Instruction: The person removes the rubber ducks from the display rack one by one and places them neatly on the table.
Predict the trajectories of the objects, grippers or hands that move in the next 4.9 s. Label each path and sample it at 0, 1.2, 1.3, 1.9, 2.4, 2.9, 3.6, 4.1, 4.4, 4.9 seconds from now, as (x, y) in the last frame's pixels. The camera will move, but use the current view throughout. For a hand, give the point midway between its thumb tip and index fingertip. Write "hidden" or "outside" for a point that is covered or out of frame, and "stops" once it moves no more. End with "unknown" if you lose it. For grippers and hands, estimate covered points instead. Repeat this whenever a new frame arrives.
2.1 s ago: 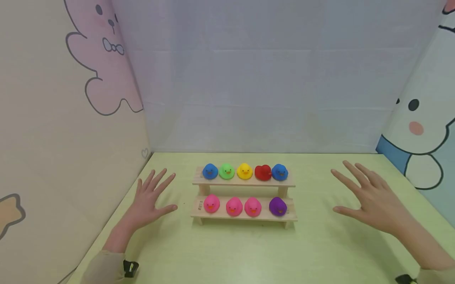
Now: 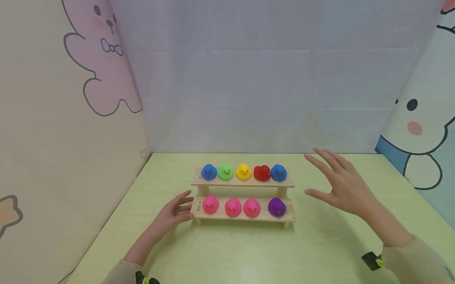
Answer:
blue rubber duck: (279, 174) (279, 174) (279, 174) (279, 173) (279, 173) (287, 164) (298, 159) (300, 170) (300, 172) (299, 173)
right hand: (306, 174) (283, 169) (282, 169) (279, 172) (279, 171) (288, 163) (299, 157) (301, 167) (301, 171) (301, 171)

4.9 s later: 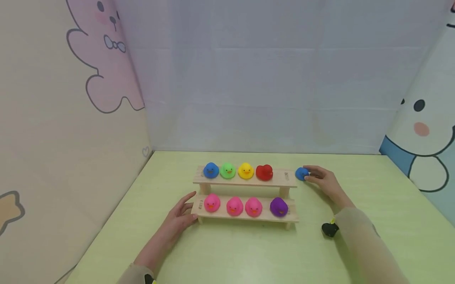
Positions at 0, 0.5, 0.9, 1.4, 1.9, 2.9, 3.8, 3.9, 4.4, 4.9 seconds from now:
right hand: (304, 171) (304, 172) (304, 172) (304, 171) (306, 167) (279, 166) (267, 175) (266, 175) (264, 176) (270, 174)

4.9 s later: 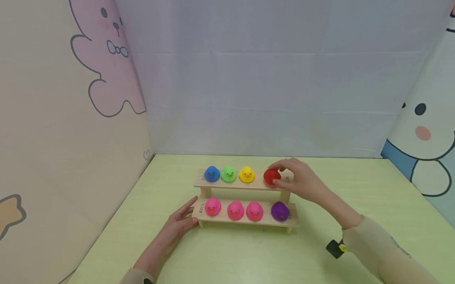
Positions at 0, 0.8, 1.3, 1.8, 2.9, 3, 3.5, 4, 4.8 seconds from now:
red rubber duck: (272, 177) (297, 164) (314, 161) (320, 168) (321, 178) stops
right hand: (271, 177) (298, 164) (315, 162) (320, 168) (323, 176) stops

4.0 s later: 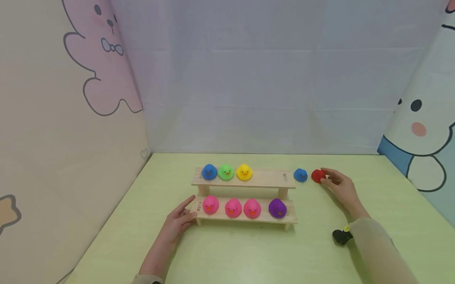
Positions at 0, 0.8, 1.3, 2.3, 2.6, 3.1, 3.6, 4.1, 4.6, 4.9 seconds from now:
right hand: (321, 173) (322, 173) (320, 174) (310, 162) (297, 154) (273, 151) (251, 155) (244, 165) (243, 170) (242, 171)

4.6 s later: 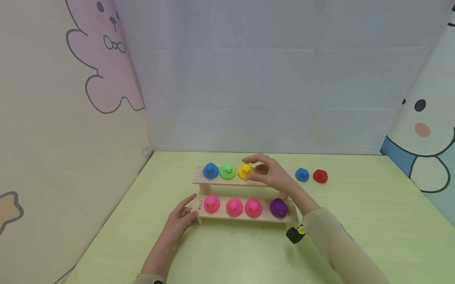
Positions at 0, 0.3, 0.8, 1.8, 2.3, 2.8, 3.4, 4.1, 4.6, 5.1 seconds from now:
yellow rubber duck: (245, 172) (246, 172) (245, 172) (245, 172) (245, 172) (246, 172) (254, 162) (290, 149) (310, 149) (328, 150)
right hand: (244, 169) (244, 170) (245, 170) (244, 170) (245, 169) (245, 169) (255, 160) (292, 147) (313, 146) (330, 148)

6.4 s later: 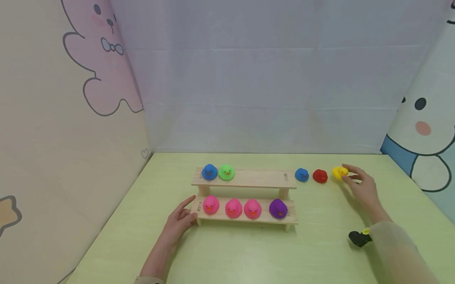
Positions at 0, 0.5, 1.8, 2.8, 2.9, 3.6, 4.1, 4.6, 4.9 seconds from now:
right hand: (343, 169) (342, 172) (344, 174) (345, 174) (344, 174) (345, 172) (345, 172) (339, 153) (320, 134)

